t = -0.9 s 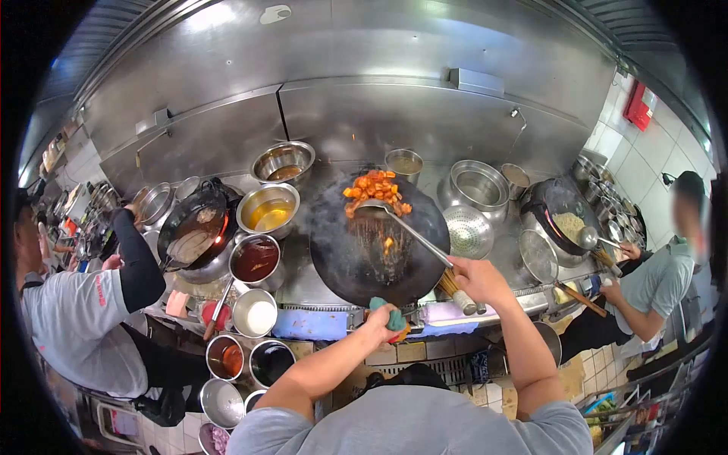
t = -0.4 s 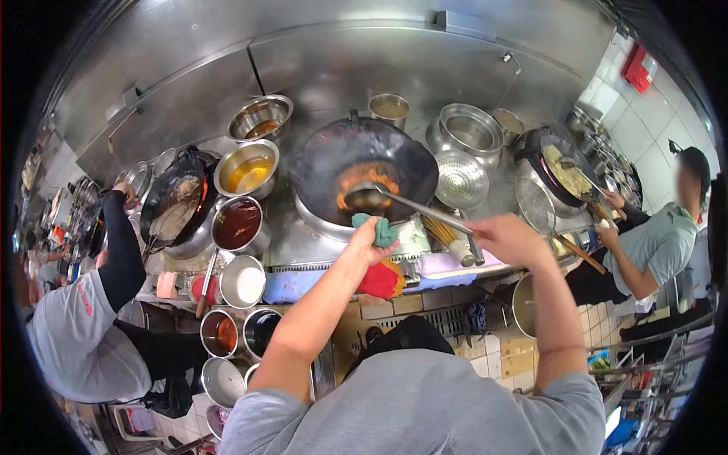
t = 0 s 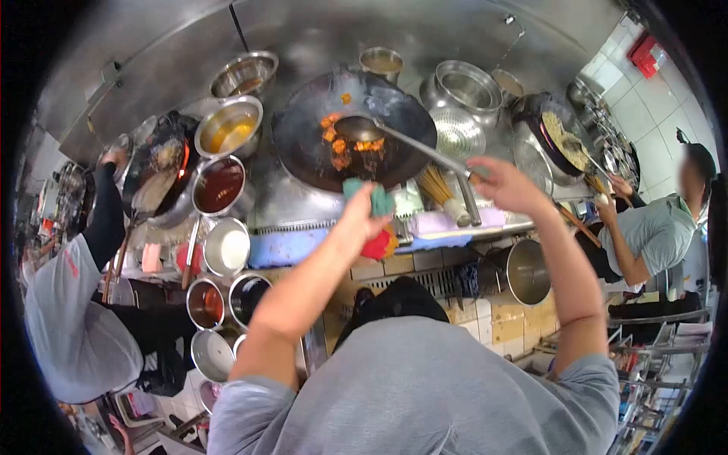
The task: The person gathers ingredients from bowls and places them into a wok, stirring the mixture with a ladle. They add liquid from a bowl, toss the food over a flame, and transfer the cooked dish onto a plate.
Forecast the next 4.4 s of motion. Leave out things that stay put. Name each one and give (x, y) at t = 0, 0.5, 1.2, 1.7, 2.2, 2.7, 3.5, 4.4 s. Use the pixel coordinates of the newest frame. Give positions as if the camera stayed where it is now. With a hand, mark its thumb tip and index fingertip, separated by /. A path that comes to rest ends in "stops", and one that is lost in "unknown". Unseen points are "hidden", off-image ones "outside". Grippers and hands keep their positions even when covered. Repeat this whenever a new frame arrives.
large black wok: (354, 131) (369, 131) (365, 143) (389, 150) (517, 351) (512, 397) (502, 377) (504, 386)
long metal ladle with wooden grip: (412, 142) (423, 144) (409, 195) (423, 235) (509, 426) outside stops
green cloth: (371, 197) (375, 210) (361, 227) (353, 219) (429, 374) (463, 381) (467, 354) (473, 364)
orange glazed food pieces: (345, 139) (363, 121) (365, 150) (392, 171) (551, 352) outside (518, 454) (518, 454)
left hand: (374, 181)/(378, 185) (382, 199)/(376, 196) (370, 216)/(370, 216) (366, 208)/(363, 208) (441, 370)/(436, 377) (471, 387)/(464, 390) (474, 362)/(468, 362) (480, 372)/(473, 371)
right hand: (483, 181)/(470, 156) (462, 157)/(463, 158) (444, 250)/(433, 241) (423, 279)/(423, 272) outside/(475, 445) outside outside outside

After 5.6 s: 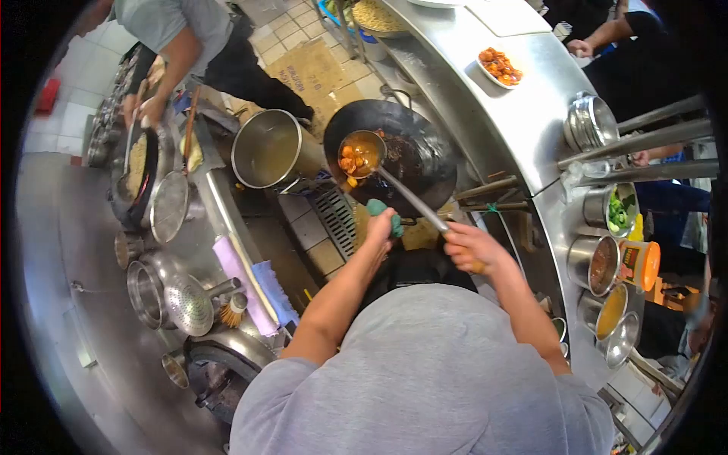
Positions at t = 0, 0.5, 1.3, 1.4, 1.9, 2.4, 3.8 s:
large black wok: (391, 157) (379, 176) (376, 184) (376, 186) (380, 181) (365, 176) (383, 196)
long metal ladle with wooden grip: (409, 198) (444, 175) (425, 200) (435, 186) (408, 218) (420, 200) (553, 104)
green cloth: (386, 217) (346, 251) (348, 240) (345, 249) (364, 227) (333, 236) (365, 239)
left hand: (393, 206)/(392, 208) (354, 242)/(355, 246) (356, 230)/(355, 233) (355, 238)/(353, 241) (372, 217)/(369, 220) (345, 231)/(341, 229) (374, 228)/(372, 232)
right hand: (450, 233)/(440, 222) (480, 239)/(478, 214) (458, 234)/(446, 228) (452, 231)/(450, 219) (470, 261)/(451, 258) (440, 243)/(435, 232) (567, 171)/(574, 146)

